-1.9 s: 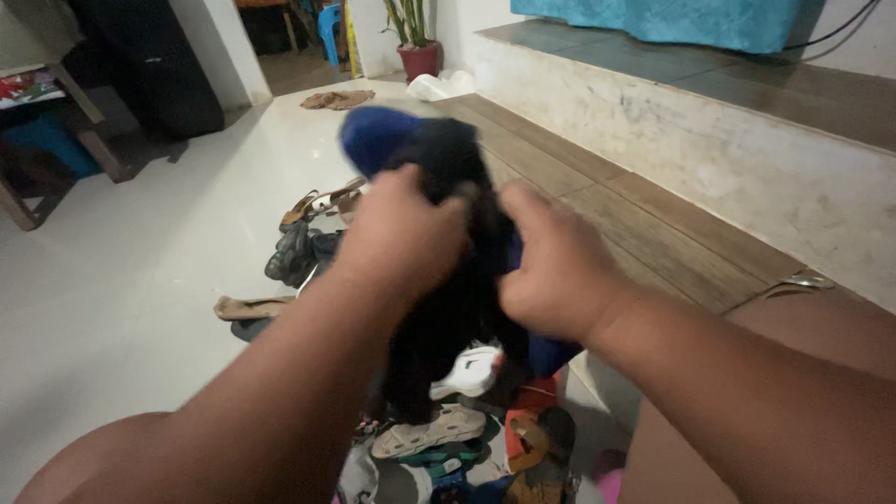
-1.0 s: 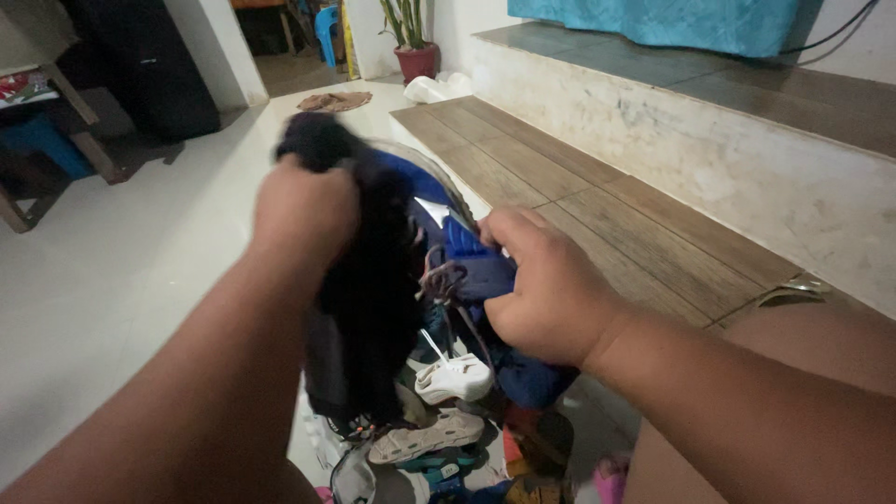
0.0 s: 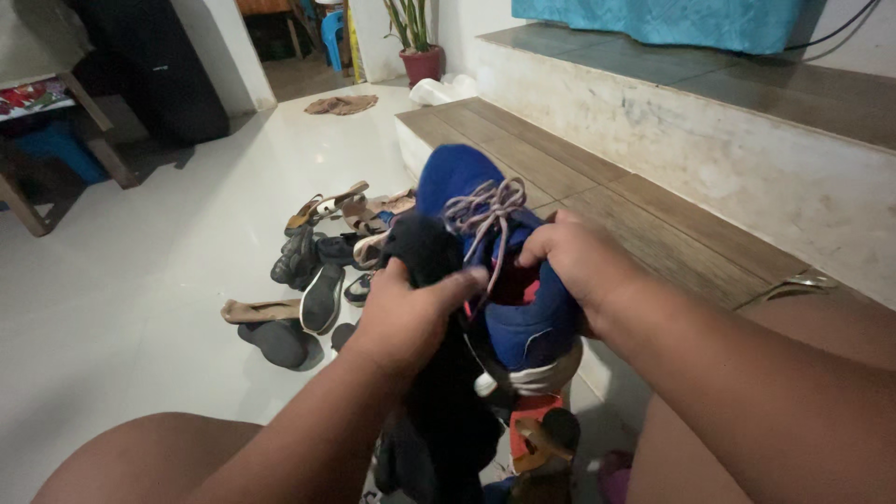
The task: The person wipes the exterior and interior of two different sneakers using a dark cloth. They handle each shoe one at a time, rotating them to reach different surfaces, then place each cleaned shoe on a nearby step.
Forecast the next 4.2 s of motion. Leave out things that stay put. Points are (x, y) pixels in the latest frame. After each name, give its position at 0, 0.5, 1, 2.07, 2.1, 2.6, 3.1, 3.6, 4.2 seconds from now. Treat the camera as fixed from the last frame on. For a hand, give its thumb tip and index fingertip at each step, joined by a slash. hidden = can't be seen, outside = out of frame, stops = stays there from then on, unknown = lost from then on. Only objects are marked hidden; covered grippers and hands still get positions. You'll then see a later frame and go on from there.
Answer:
blue sneaker: (501, 266) (496, 247) (517, 239) (507, 263) (504, 264) (532, 255) (490, 291) (511, 235) (515, 267)
black cloth: (441, 371) (437, 323) (439, 338) (432, 367) (432, 367) (439, 377) (390, 348) (448, 375) (451, 394)
left hand: (467, 270)/(435, 265) (457, 247)/(451, 252) (475, 234)/(458, 245) (445, 260)/(435, 283) (439, 260)/(425, 283) (488, 258)/(496, 268) (416, 255)/(399, 269) (470, 259)/(488, 260) (469, 276)/(463, 294)
right hand: (526, 253)/(528, 241) (539, 249)/(531, 235) (568, 238)/(559, 244) (550, 248)/(526, 255) (551, 249)/(526, 255) (566, 234)/(539, 241) (527, 266)/(522, 265) (544, 240)/(540, 244) (539, 253)/(531, 254)

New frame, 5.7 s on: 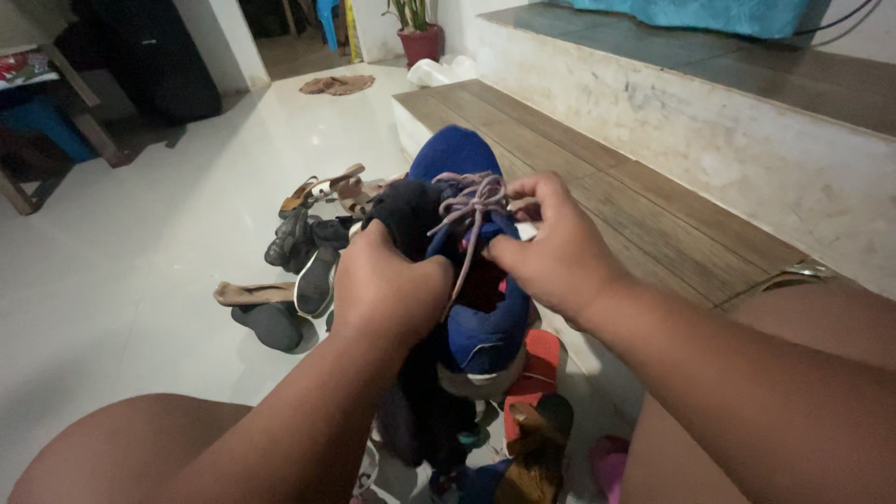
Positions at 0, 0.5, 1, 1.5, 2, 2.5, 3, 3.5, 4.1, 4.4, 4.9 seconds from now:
blue sneaker: (476, 252) (479, 284) (492, 272) (474, 239) (484, 225) (470, 190) (476, 195) (527, 173) (465, 204) (519, 181) (468, 227)
black cloth: (417, 350) (416, 374) (427, 366) (431, 337) (395, 205) (438, 295) (374, 224) (478, 338) (401, 282) (476, 354) (369, 277)
left hand: (438, 261)/(416, 237) (455, 277)/(415, 263) (456, 264)/(438, 222) (443, 239)/(417, 207) (367, 102)/(368, 95) (440, 200)/(440, 202) (354, 91)/(360, 106) (495, 249)/(505, 208) (376, 165)/(364, 201) (478, 257)/(486, 217) (363, 163)/(344, 190)
right hand: (493, 246)/(512, 195) (488, 270)/(480, 248) (501, 218)/(506, 214) (491, 237)/(468, 249) (498, 272)/(485, 219) (512, 257)/(511, 186) (537, 225)/(497, 222) (577, 175)/(521, 173) (537, 222)/(510, 229) (563, 192)/(512, 188) (544, 230)/(493, 244)

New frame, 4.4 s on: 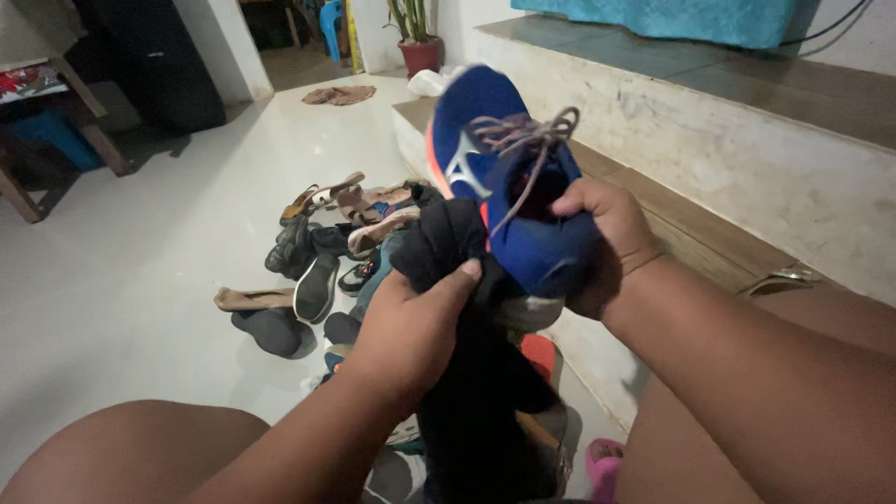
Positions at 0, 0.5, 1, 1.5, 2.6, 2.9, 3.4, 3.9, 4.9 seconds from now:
blue sneaker: (515, 189) (466, 234) (531, 195) (466, 210) (460, 227) (443, 215) (480, 195) (455, 204) (458, 221)
black cloth: (473, 357) (369, 283) (480, 363) (416, 305) (386, 301) (350, 221) (427, 366) (366, 197) (365, 244)
left hand: (474, 262)/(482, 224) (364, 172)/(345, 198) (491, 271)/(498, 251) (431, 187)/(420, 226) (349, 202)/(358, 229) (337, 117)/(330, 114) (484, 265)/(461, 270) (358, 85)/(341, 122) (390, 146)/(371, 157)
right hand: (557, 199)/(509, 195) (540, 236)/(490, 250) (569, 189)/(528, 186) (511, 233)/(475, 196) (512, 226)/(478, 232) (499, 275)/(477, 198) (512, 248)/(507, 181) (505, 266)/(495, 184) (500, 261)/(488, 197)

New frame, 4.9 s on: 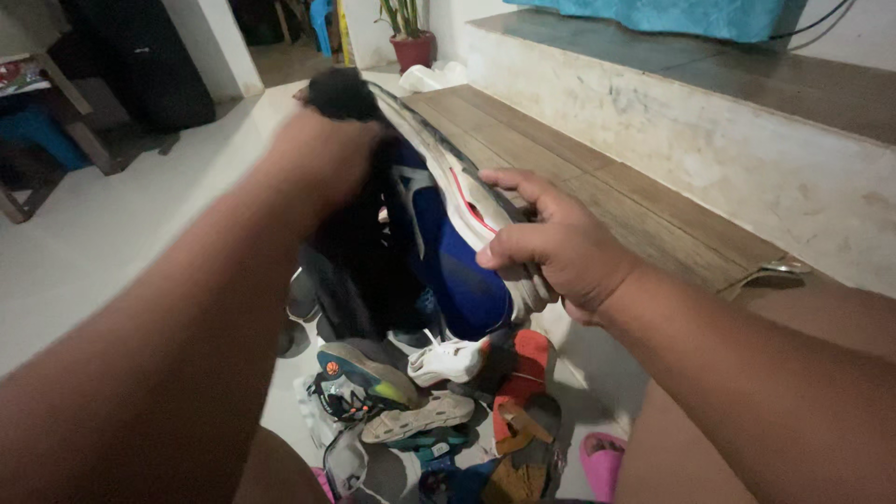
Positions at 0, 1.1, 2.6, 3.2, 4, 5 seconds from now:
blue sneaker: (448, 207) (464, 207) (530, 105) (464, 133) (469, 222) (501, 221)
black cloth: (353, 231) (396, 284) (403, 330) (442, 306) (393, 219) (427, 301)
left hand: (378, 129)/(359, 140) (439, 214)/(407, 217) (441, 215)/(438, 232) (451, 202)/(440, 210) (435, 248)/(395, 236) (458, 178)/(403, 183)
right hand: (490, 249)/(479, 183) (493, 216)/(491, 182) (633, 116)/(502, 132) (557, 170)/(498, 189) (490, 251)/(507, 198) (530, 214)/(530, 160)

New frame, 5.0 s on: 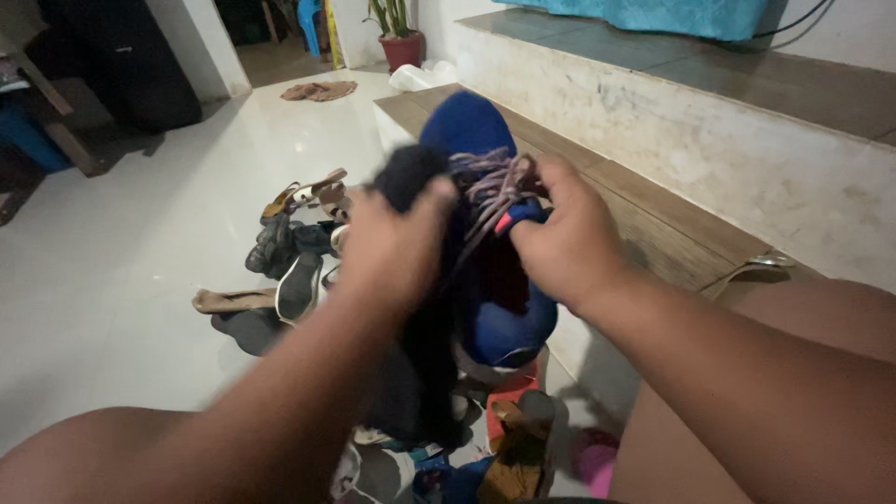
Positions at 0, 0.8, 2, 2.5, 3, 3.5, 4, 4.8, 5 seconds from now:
blue sneaker: (490, 227) (483, 212) (495, 188) (478, 197) (449, 221) (450, 263) (444, 288) (437, 190) (439, 202)
black cloth: (420, 308) (388, 244) (403, 352) (438, 365) (386, 333) (384, 350) (381, 268) (418, 341) (409, 326)
left hand: (446, 186)/(393, 192) (383, 133)/(391, 134) (442, 278)/(451, 246) (483, 284)/(406, 260) (413, 249)/(387, 226) (417, 278)/(389, 258) (409, 303)/(379, 287) (421, 244)/(378, 246) (413, 237)/(372, 241)
right hand: (518, 219)/(516, 166) (525, 224)/(504, 160) (546, 191)/(550, 159) (517, 207)/(515, 158) (473, 219)/(487, 153) (474, 216)/(473, 208) (567, 150)/(566, 158) (470, 262)/(466, 257) (480, 269)/(468, 237)

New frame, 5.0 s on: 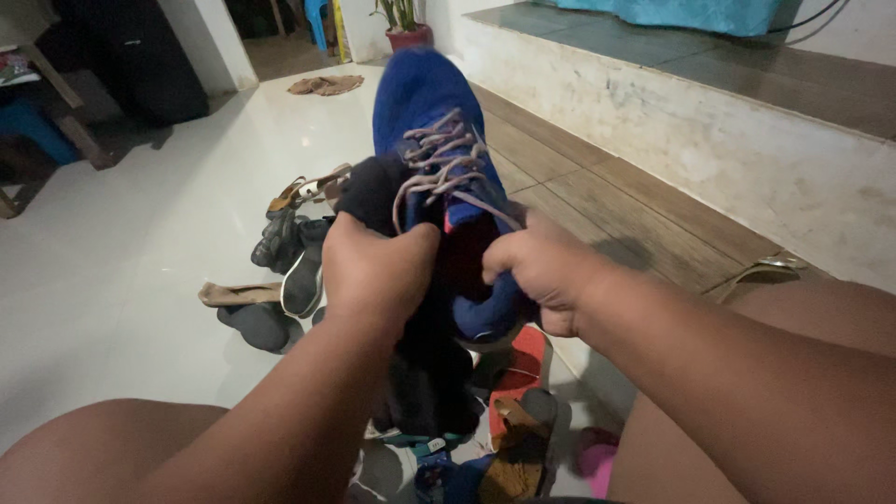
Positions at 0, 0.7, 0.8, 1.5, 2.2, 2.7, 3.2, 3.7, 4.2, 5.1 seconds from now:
blue sneaker: (451, 196) (450, 199) (451, 199) (472, 173) (517, 141) (523, 152) (541, 166) (549, 138) (537, 156) (448, 189)
black cloth: (417, 322) (416, 336) (419, 337) (361, 182) (458, 334) (436, 300) (430, 212) (473, 310) (470, 314) (518, 381)
left hand: (423, 231)/(381, 234) (420, 235)/(402, 188) (429, 235)/(411, 168) (338, 76)/(341, 97) (472, 248)/(469, 226) (449, 169)/(437, 193) (437, 70)/(427, 88) (504, 189)/(487, 199) (480, 176)/(514, 213) (400, 156)/(480, 160)
right hand: (491, 266)/(480, 233) (478, 257)/(457, 242) (480, 255)/(457, 244) (543, 235)/(508, 237) (558, 208)/(517, 189) (557, 209)/(525, 193) (564, 214)/(537, 204) (585, 218)/(570, 174) (585, 201)/(542, 189) (511, 269)/(515, 132)

